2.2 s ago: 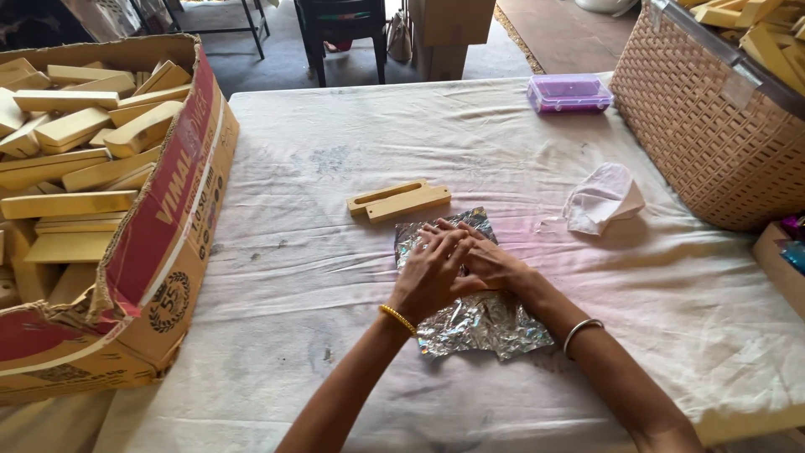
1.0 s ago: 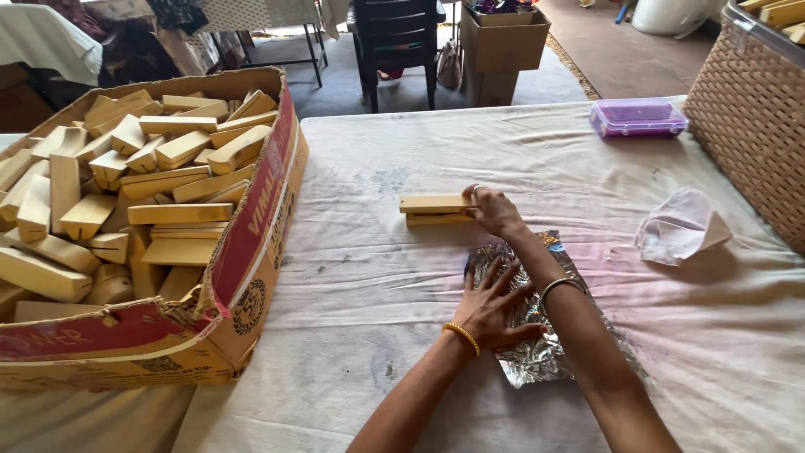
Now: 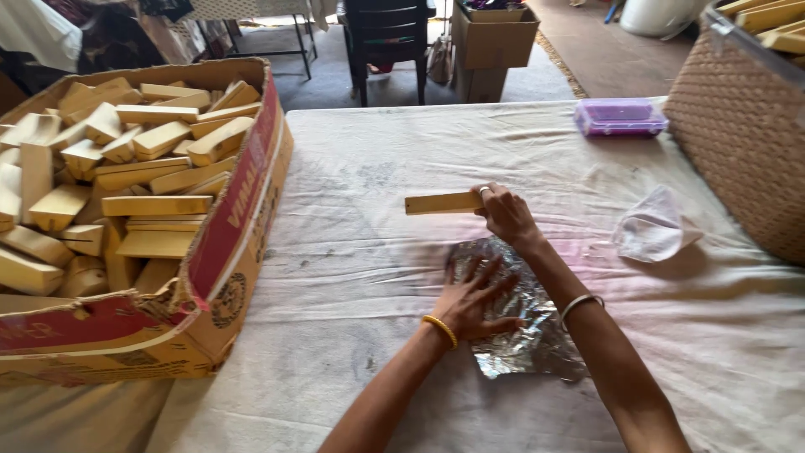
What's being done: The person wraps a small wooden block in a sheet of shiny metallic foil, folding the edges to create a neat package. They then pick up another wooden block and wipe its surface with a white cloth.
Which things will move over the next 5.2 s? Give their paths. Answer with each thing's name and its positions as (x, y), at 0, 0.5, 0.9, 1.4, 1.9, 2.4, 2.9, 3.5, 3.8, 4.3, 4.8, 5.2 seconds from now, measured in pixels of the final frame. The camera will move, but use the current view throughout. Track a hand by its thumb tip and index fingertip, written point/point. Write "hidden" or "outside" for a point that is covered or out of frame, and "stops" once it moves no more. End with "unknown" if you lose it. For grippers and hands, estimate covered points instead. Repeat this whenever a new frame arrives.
two-part wooden block: (447, 203) (491, 222) (495, 233) (500, 233) (494, 231) (497, 233) (495, 230) (495, 244) (495, 242) (494, 241) stops
blue and silver foil sheet: (518, 308) (514, 302) (513, 300) (508, 300) (508, 297) (510, 298) (509, 298) (504, 297) (505, 294) (505, 293) (496, 277) (497, 273)
left hand: (520, 328)/(516, 274) (509, 318)/(516, 267) (493, 290)/(480, 256) (480, 283)/(450, 237) (479, 290)/(445, 227) (477, 292)/(449, 225) (472, 259)/(440, 225) (473, 247)/(447, 225) (471, 253)/(452, 230) (473, 251)/(456, 230) (464, 244)/(451, 221) (463, 246)/(452, 228)
right hand: (475, 207)/(475, 192) (514, 244)/(517, 225) (535, 248)/(528, 227) (545, 243)/(528, 223) (536, 236)/(518, 218) (529, 239)/(519, 220) (519, 222)/(515, 216) (517, 255)/(514, 230) (512, 257)/(514, 225) (521, 248)/(512, 224) (508, 244)/(507, 219) (509, 246)/(512, 224)

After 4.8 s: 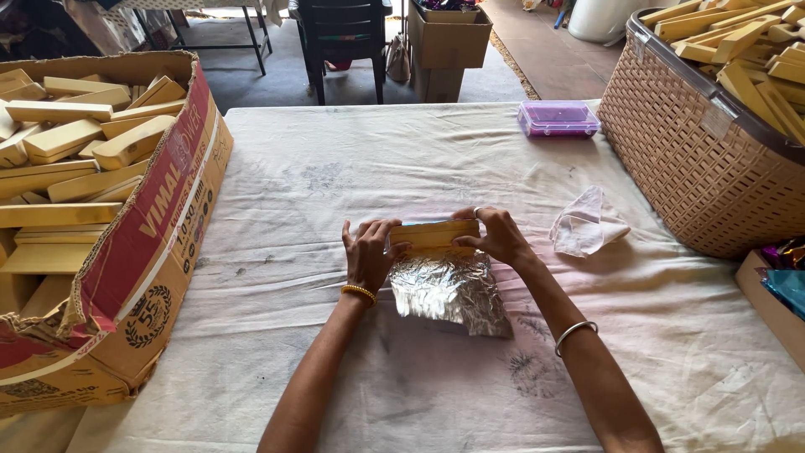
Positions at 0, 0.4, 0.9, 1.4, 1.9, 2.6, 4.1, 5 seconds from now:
blue and silver foil sheet: (444, 277) (446, 273) (444, 269) (443, 268) (443, 272) (447, 269) (444, 263) (434, 254)
left hand: (411, 244)/(398, 221) (411, 246)/(400, 228) (408, 244)/(402, 237) (409, 241)/(397, 233) (412, 254)/(401, 221) (416, 252)/(408, 221) (407, 269)/(389, 213) (477, 309)/(456, 244)

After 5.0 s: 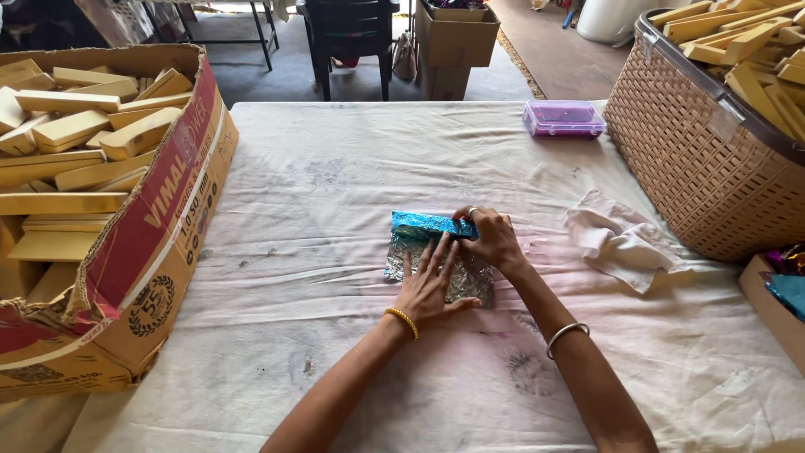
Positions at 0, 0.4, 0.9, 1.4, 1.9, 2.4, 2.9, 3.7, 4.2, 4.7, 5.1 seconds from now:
left hand: (480, 306)/(459, 241) (481, 309)/(460, 248) (481, 309)/(460, 255) (484, 307)/(458, 261) (485, 306)/(455, 273) (484, 306)/(451, 251) (467, 284)/(453, 260) (420, 255)/(421, 236) (430, 257)/(414, 221) (425, 259)/(415, 230) (429, 255)/(413, 233)
right hand: (461, 240)/(456, 218) (466, 235)/(456, 209) (449, 232)/(451, 221) (449, 248)/(443, 215) (453, 254)/(450, 226) (452, 243)/(444, 219) (458, 244)/(450, 223) (446, 266)/(453, 233) (451, 256)/(457, 223) (454, 251)/(457, 230) (452, 263)/(460, 243)

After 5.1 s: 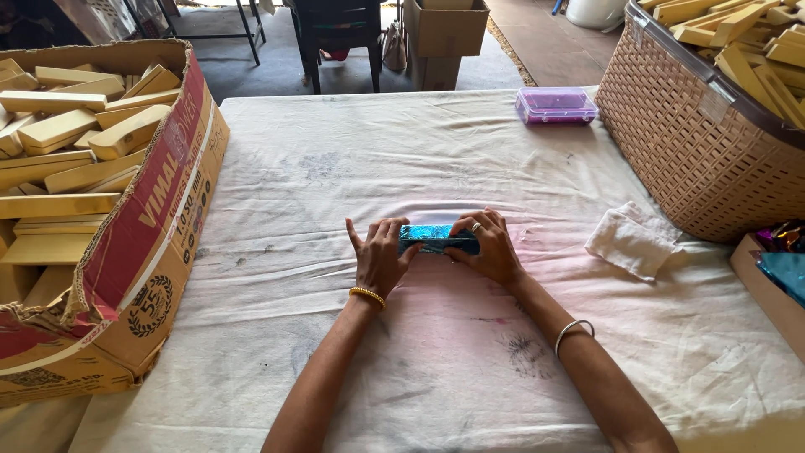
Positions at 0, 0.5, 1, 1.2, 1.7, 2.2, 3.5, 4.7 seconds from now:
blue and silver foil sheet: (435, 238) (441, 238) (449, 246) (451, 245) (505, 193) (557, 194) (566, 194) (566, 194)
left hand: (423, 245)/(407, 223) (422, 251)/(410, 227) (432, 262)/(412, 247) (429, 260)/(410, 245) (429, 258)/(404, 223) (428, 262)/(407, 231) (439, 273)/(432, 253) (436, 281)/(431, 259)
right hand: (447, 252)/(455, 232) (454, 234)/(457, 224) (455, 259)/(460, 227) (469, 260)/(466, 229) (518, 213)/(539, 201) (558, 214)/(590, 198) (763, 93)/(797, 88) (729, 35)/(736, 26)

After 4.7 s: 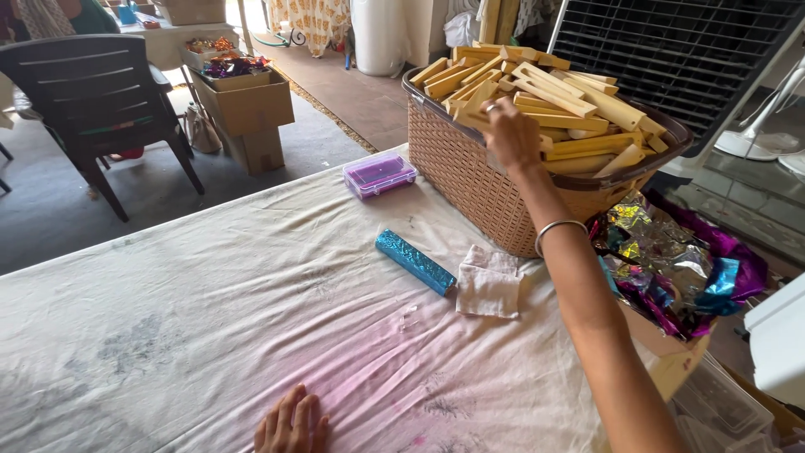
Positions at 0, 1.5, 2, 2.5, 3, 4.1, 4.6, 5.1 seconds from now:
white cloth: (489, 283) (489, 283) (489, 283) (489, 283) (489, 283) (480, 280) (374, 280) (361, 299)
slotted wooden block: hidden (622, 163) (605, 149) (418, 237) (313, 381) (300, 374) (301, 369) (313, 363)
slotted wooden block: hidden (661, 132) (643, 106) (493, 240) (330, 364) (384, 353) stops
left hand: (324, 415)/(310, 393) (324, 412)/(311, 391) (331, 411)/(318, 391) (325, 418)/(311, 392) (328, 426)/(293, 381) (287, 422)/(282, 406) (294, 408)/(273, 386) (301, 405)/(277, 378)
right hand: (483, 119)/(485, 111) (627, 161)/(657, 167) (615, 133)/(642, 123) (421, 234)/(419, 213) (316, 372)/(326, 332) (472, 278)/(482, 256) (386, 274)/(402, 270) (359, 332)/(364, 320)

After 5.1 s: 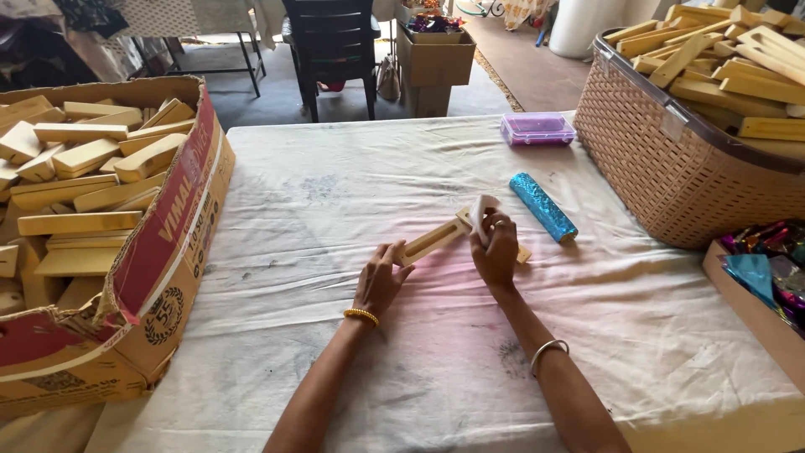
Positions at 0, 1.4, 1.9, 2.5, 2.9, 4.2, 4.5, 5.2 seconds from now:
white cloth: (482, 216) (444, 236) (448, 233) (460, 218) (428, 239) (434, 243) (451, 238) (415, 250)
left hand: (413, 267)/(403, 240) (403, 266)/(400, 241) (404, 271)/(401, 244) (407, 269)/(395, 232) (402, 268)/(398, 234) (402, 258)/(400, 244) (399, 255)/(395, 241) (397, 254)/(394, 245)
right hand: (475, 229)/(483, 220) (447, 245)/(447, 238) (443, 241)/(454, 245) (460, 236)/(449, 221) (427, 251)/(414, 239) (437, 240)/(433, 231) (442, 241)/(448, 230) (418, 256)/(409, 237)

